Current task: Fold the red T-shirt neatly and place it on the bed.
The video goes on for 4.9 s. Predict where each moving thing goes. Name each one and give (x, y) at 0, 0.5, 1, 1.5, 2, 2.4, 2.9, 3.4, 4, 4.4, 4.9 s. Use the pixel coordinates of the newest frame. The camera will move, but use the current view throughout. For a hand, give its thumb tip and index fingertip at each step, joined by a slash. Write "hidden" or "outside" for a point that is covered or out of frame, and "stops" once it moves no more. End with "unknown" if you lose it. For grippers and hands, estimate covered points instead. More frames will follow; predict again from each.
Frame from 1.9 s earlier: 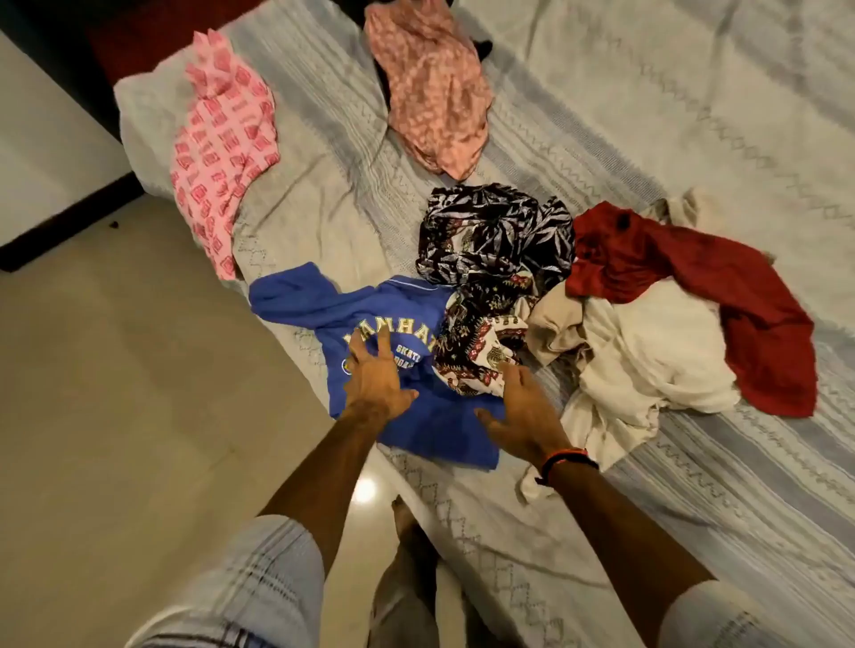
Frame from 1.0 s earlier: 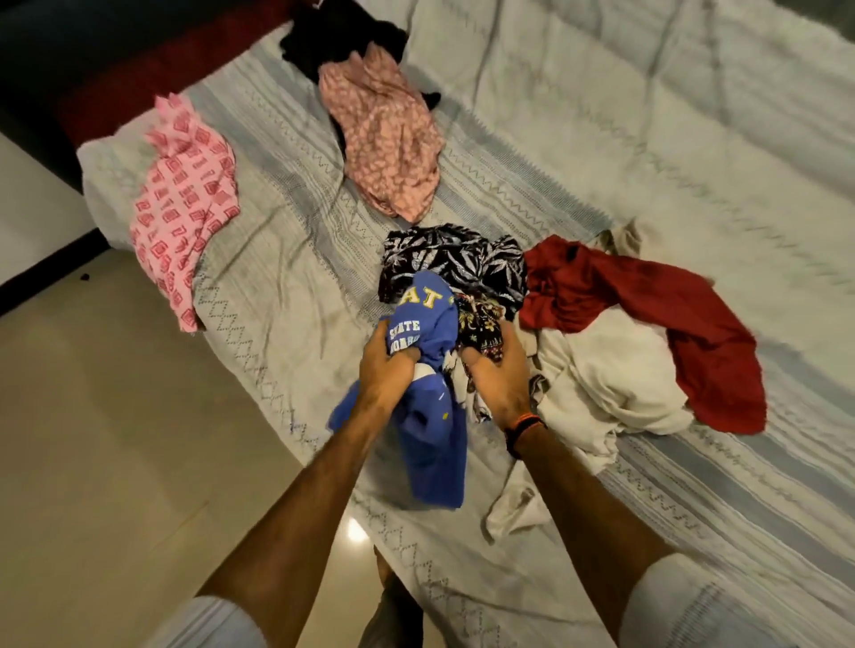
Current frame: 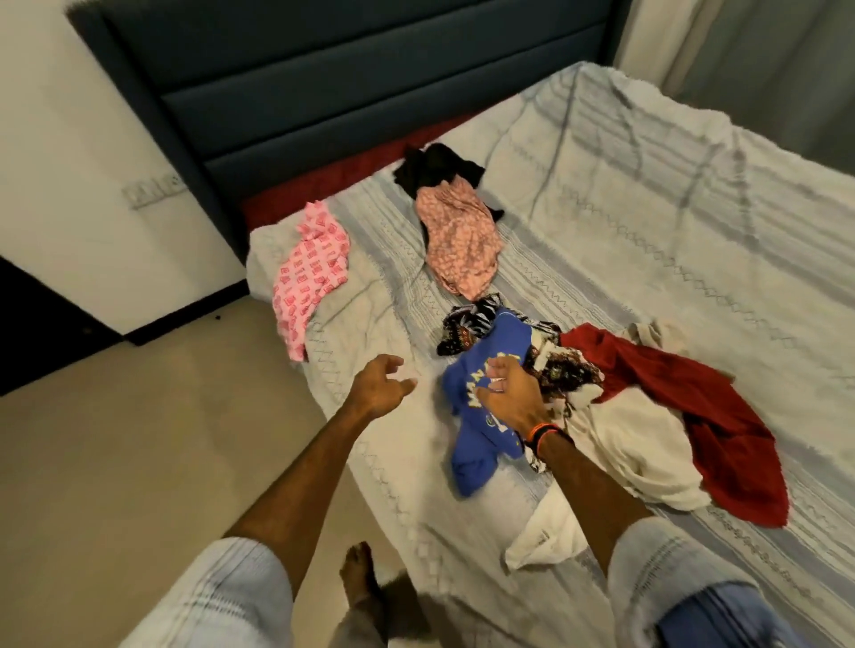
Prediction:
pink diamond-patterned garment: (310, 271) (310, 271) (310, 271) (313, 267) (309, 269) (321, 242) (385, 217) (397, 247) (374, 242) (364, 199) (364, 209)
peach patterned shorts: (458, 236) (458, 236) (458, 236) (458, 236) (458, 236) (458, 236) (458, 236) (458, 234) (411, 203) (393, 212) (393, 220)
black garment: (436, 167) (436, 167) (436, 167) (436, 167) (436, 167) (436, 167) (436, 167) (436, 167) (436, 167) (433, 173) (417, 174)
left hand: (414, 378)/(401, 362) (265, 315)/(259, 309) (269, 271)/(263, 270) (293, 259)/(289, 259) (301, 266)/(289, 247) (312, 211)/(320, 206) (375, 174)/(377, 166) (408, 202)/(406, 190) (399, 177)/(394, 182) (373, 171)/(373, 172) (371, 179)/(370, 179)
right hand: (477, 390)/(490, 366) (332, 313)/(346, 298) (314, 266)/(326, 258) (317, 256)/(333, 252) (284, 245)/(289, 253) (329, 205)/(334, 214) (403, 205)/(419, 204) (446, 225)/(471, 218) (396, 186)/(401, 183) (422, 175)/(440, 181) (406, 177)/(410, 173)

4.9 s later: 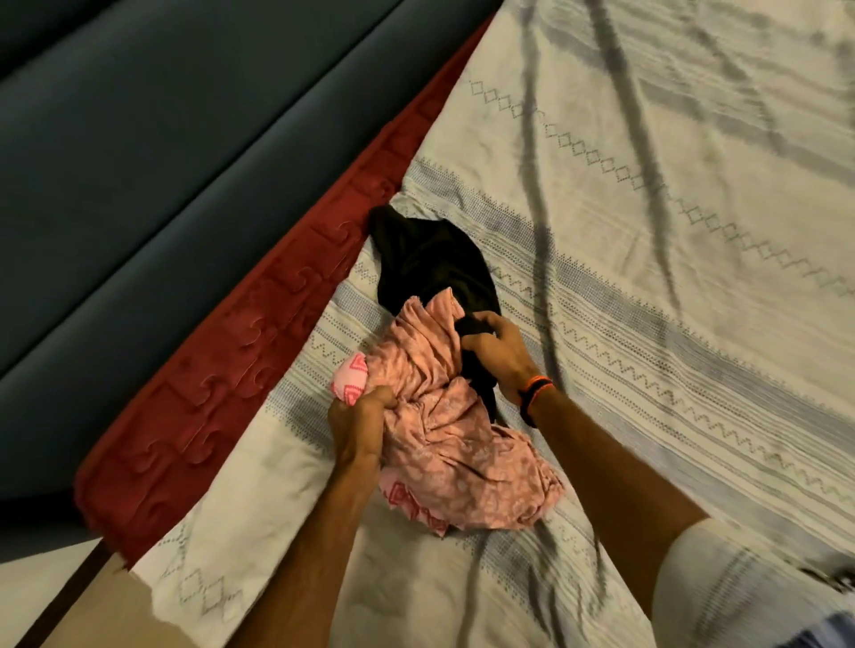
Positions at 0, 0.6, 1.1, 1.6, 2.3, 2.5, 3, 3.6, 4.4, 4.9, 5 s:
pink diamond-patterned garment: (351, 379) (439, 398) (787, 496) (813, 588) (693, 586) stops
peach patterned shorts: (448, 421) (523, 550) outside outside outside stops
black garment: (434, 274) (640, 457) outside outside outside outside outside outside hidden hidden hidden
beige garment: outside outside outside outside outside outside outside outside outside (752, 526) (752, 526)
left hand: (397, 403)/(387, 389) (608, 639)/(526, 550) outside outside outside outside outside outside unknown
right hand: (460, 343)/(461, 325) outside/(692, 561) outside outside outside outside outside outside unknown

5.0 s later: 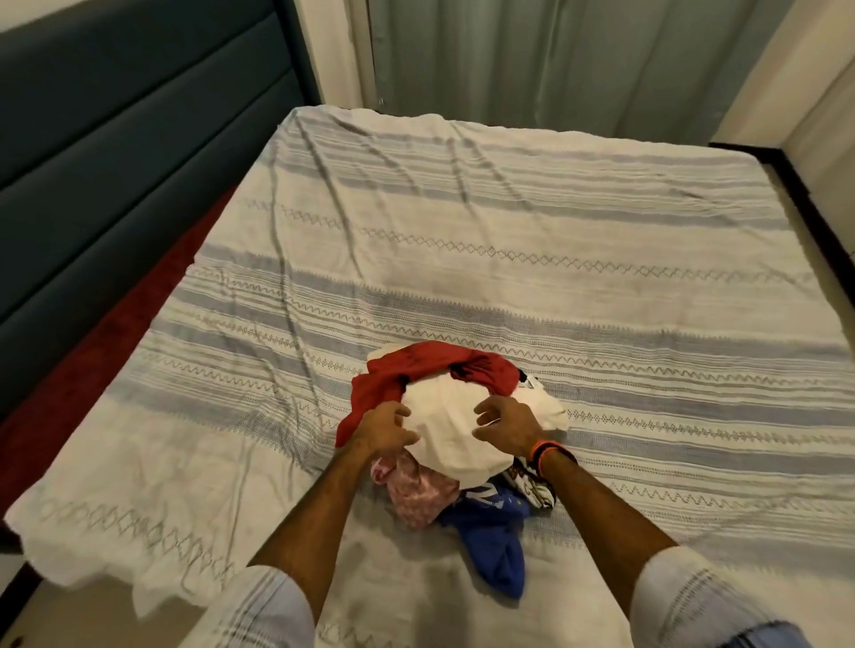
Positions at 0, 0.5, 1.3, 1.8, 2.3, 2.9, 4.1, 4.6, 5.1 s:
red T-shirt: (425, 363) (407, 357) (386, 368) (484, 372) (670, 403) (698, 329) outside (836, 377) (852, 375)
left hand: (417, 437)/(407, 414) (369, 396)/(358, 384) (384, 359)/(380, 353) (507, 305)/(502, 271) (695, 279)/(660, 210) (677, 297)/(633, 258) outside/(822, 240) outside/(801, 205) (831, 304)/(818, 262)
right hand: (474, 433)/(478, 415) (405, 377)/(410, 368) (408, 307)/(406, 307) (531, 319)/(540, 299) (691, 334)/(735, 281) (854, 155)/(821, 163) outside outside outside

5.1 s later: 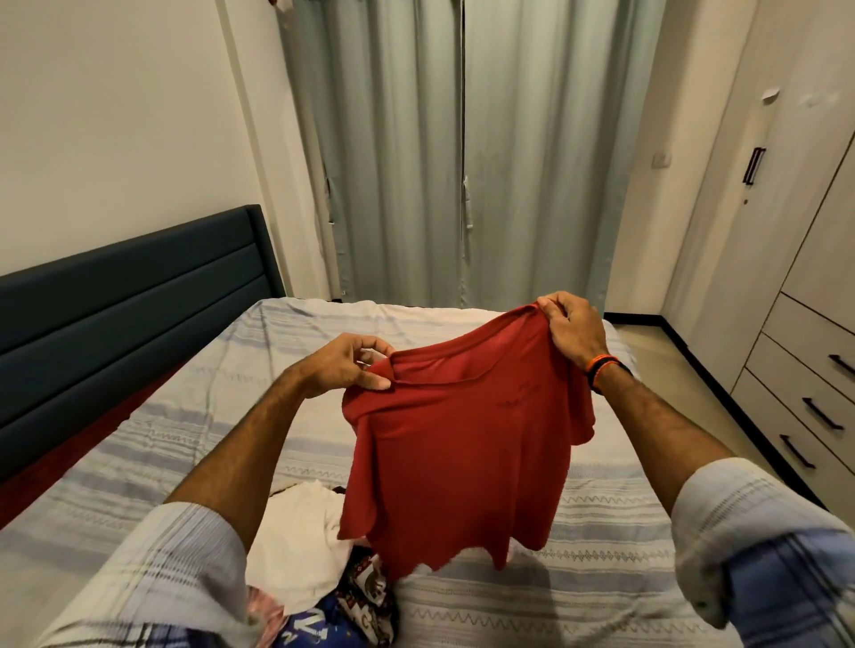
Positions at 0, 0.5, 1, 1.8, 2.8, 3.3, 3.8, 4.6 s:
red T-shirt: (461, 441) (480, 446) (471, 474) (464, 440) (464, 471) (471, 488) (480, 473) (469, 475)
left hand: (388, 388)/(395, 368) (387, 324)/(377, 346) (392, 366)/(369, 375) (387, 327)/(370, 346) (386, 333)/(389, 346) (441, 352)/(438, 368) (453, 356)/(459, 369) (449, 368)/(466, 368)
right hand: (541, 298)/(538, 311) (558, 303)/(554, 319) (539, 370)/(559, 372) (543, 333)/(568, 350) (539, 332)/(530, 330) (479, 347)/(486, 359) (462, 355)/(460, 353) (461, 356)/(459, 352)

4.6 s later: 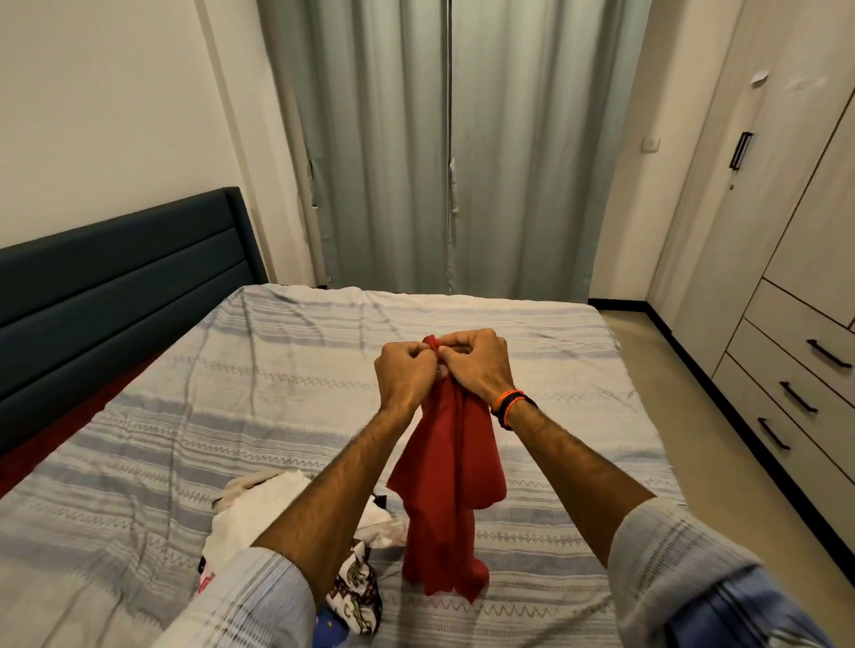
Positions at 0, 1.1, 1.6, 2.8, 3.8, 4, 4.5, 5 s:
red T-shirt: (448, 468) (445, 468) (402, 465) (406, 458) (409, 461) (432, 452) (461, 438) (478, 439)
left hand: (427, 358)/(444, 357) (450, 367)/(434, 369) (440, 346)/(433, 343) (411, 334)/(399, 339) (390, 367)/(383, 355) (394, 351)/(383, 353) (418, 340)/(408, 346) (433, 336)/(424, 344)
right hand: (440, 345)/(438, 340) (449, 357)/(449, 346) (461, 378)/(459, 361) (470, 393)/(462, 391) (515, 381)/(519, 383) (534, 364)/(532, 372) (565, 356)/(566, 371) (583, 358)/(583, 370)

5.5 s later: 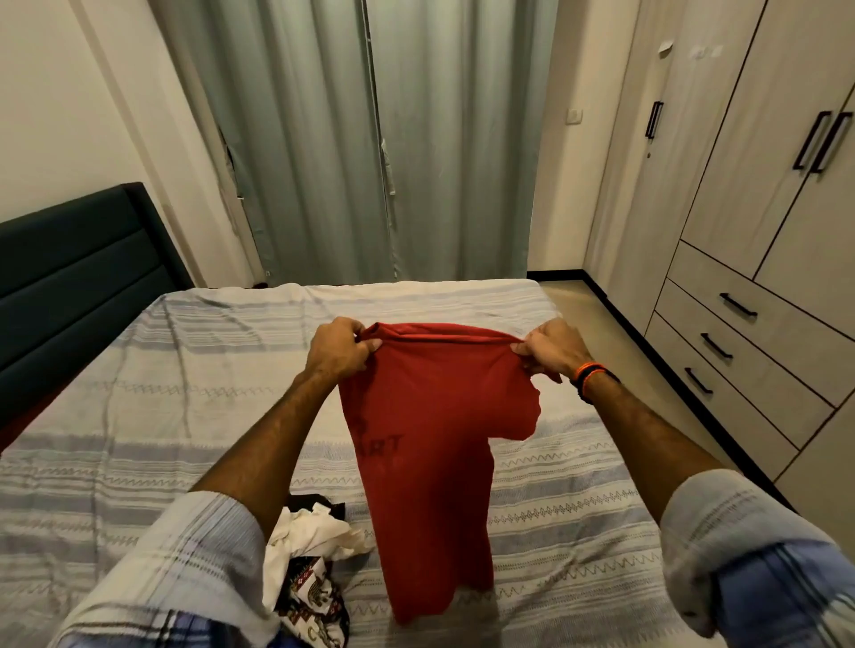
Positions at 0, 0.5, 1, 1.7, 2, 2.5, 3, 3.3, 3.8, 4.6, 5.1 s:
red T-shirt: (430, 448) (422, 324) (461, 466) (464, 620) (461, 644) outside (463, 631) (464, 627) (467, 623) (470, 629) (451, 617)
left hand: (379, 337)/(368, 344) (368, 251)/(366, 242) (400, 496)/(400, 490) outside outside outside outside outside outside outside outside
right hand: (515, 347)/(525, 360) (511, 247)/(509, 239) (543, 464)/(532, 459) outside outside outside outside outside outside outside outside

